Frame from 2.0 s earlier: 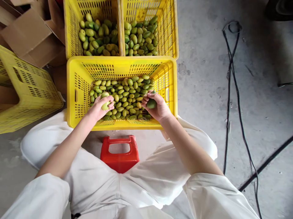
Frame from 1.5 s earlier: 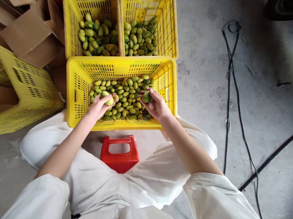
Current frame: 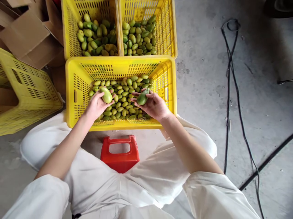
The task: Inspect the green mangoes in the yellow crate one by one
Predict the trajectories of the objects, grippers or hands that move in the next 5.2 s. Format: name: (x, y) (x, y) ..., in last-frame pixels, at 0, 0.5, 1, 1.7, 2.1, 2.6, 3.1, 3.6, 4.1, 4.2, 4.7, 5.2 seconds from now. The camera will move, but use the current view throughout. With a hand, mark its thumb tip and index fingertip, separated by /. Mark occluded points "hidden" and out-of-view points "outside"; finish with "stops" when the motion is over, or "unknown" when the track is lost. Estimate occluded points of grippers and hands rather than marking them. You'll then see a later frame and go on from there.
pale yellow-green mango: (106, 96) (103, 97) (109, 98) (109, 101) (106, 102) (104, 101) (107, 101) (107, 105) (110, 101) (111, 99) (110, 97) (105, 101)
dark green mango: (142, 99) (147, 99) (144, 101) (146, 97) (151, 98) (151, 100) (146, 96) (151, 97) (146, 94) (146, 93) (145, 93) (152, 99)
left hand: (108, 89)/(105, 89) (114, 98)/(107, 93) (111, 90)/(107, 93) (112, 96)/(109, 95) (115, 97)/(108, 96) (112, 92)/(105, 94) (107, 91)/(107, 92) (115, 102)/(108, 98) (111, 94)/(110, 92) (112, 94)/(111, 92) (108, 91)/(109, 90) (109, 92)/(107, 96)
right hand: (142, 92)/(143, 92) (138, 100)/(142, 95) (140, 96)/(145, 95) (147, 88)/(147, 90) (146, 89)/(147, 91) (143, 92)/(149, 92) (147, 89)/(147, 89) (141, 93)/(147, 93) (146, 89)/(147, 89) (145, 87)/(148, 90) (144, 88)/(147, 89) (147, 85)/(150, 94)

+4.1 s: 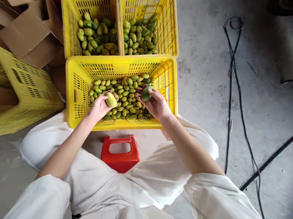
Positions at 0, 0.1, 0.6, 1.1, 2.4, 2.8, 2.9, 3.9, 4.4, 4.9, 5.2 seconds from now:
pale yellow-green mango: (111, 100) (112, 99) (110, 97) (105, 100) (109, 107) (105, 105) (104, 105) (104, 104) (87, 57) hidden hidden
dark green mango: (146, 94) (147, 92) (146, 93) (153, 98) (146, 102) (150, 102) (150, 102) hidden hidden hidden hidden
left hand: (111, 93)/(110, 92) (112, 94)/(111, 92) (109, 91)/(110, 90) (109, 92)/(107, 95) (117, 91)/(114, 103) (106, 89)/(109, 99) (106, 93)/(108, 99) (104, 95)/(105, 99) (79, 34)/(89, 41) (114, 83)/(111, 89) (119, 115)/(117, 109)
right hand: (147, 88)/(147, 89) (146, 87)/(149, 89) (145, 88)/(148, 89) (148, 84)/(151, 93) (140, 92)/(142, 98) (142, 90)/(148, 98) (141, 91)/(148, 98) (137, 108)/(141, 104) (137, 112)/(138, 108) (135, 114)/(134, 118) (135, 114)/(134, 118)

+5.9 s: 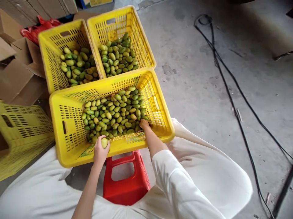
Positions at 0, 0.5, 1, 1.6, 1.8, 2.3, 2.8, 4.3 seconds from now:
plump yellow-green mango: (104, 143) (109, 144) (109, 143) (108, 139) (104, 137) (101, 142) (98, 132) (100, 134)
oblong green mango: hidden hidden hidden (131, 121) (128, 127) (124, 136) (123, 129) (123, 129)
left hand: (107, 140)/(105, 137) (110, 142)/(107, 137) (110, 140)/(108, 136) (111, 138)/(106, 132) (109, 139)/(102, 130) (107, 145)/(102, 136) (104, 132)/(96, 127) (101, 127)/(101, 126)

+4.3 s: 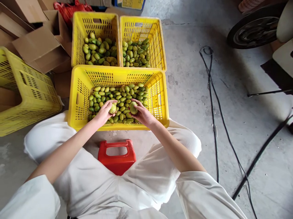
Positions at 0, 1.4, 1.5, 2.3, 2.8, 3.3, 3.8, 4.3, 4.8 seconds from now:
plump yellow-green mango: (113, 108) (113, 107) (113, 107) (115, 108) (117, 107) (116, 106) (116, 106) stops
left hand: (115, 102)/(115, 102) (116, 101)/(113, 102) (114, 101)/(114, 102) (117, 107)/(117, 102) (122, 111)/(116, 103) (119, 109)/(116, 101) (122, 111)/(117, 102) stops
right hand: (131, 105)/(131, 100) (134, 101)/(132, 101) (135, 102)/(132, 101) (133, 107)/(131, 99) (129, 109)/(133, 102) (130, 108)/(129, 100) (127, 110)/(131, 101) (128, 113)/(127, 98) (125, 115)/(125, 102)

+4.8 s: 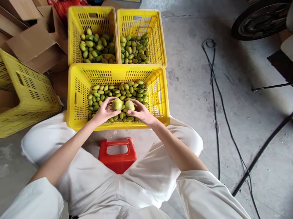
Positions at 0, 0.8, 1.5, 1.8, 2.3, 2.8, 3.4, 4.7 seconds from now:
right hand: (124, 114)/(124, 101) (123, 119)/(127, 101) (126, 114)/(131, 100) (124, 117)/(131, 100) (124, 116)/(130, 98) (124, 113)/(130, 98) (125, 113)/(125, 94) (128, 106)/(129, 98)

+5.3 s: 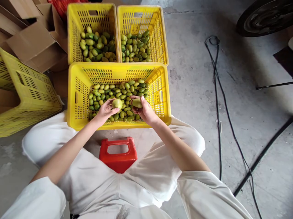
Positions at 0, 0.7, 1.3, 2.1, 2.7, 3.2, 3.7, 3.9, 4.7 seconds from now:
plump yellow-green mango: (117, 104) (114, 102) (115, 105) (114, 104) (115, 103) (110, 104) (112, 102) (111, 105) (114, 108)
oblong green mango: (137, 103) (135, 101) (134, 102) (131, 102) (134, 98) (140, 101) (140, 103) (138, 101) (139, 100)
left hand: (120, 109)/(115, 101) (117, 105)/(114, 102) (120, 107)/(116, 102) (119, 111)/(119, 96) (119, 106)/(115, 98) (113, 98)/(113, 100) (112, 98)/(112, 99) (116, 103)/(110, 102) (119, 105)/(114, 107)
right hand: (137, 96)/(131, 98) (139, 94)/(131, 97) (136, 96)/(131, 96) (131, 105)/(130, 97) (135, 100)/(136, 96) (141, 93)/(139, 96) (139, 97)/(138, 94) (140, 97)/(138, 92) (133, 99)/(134, 95)

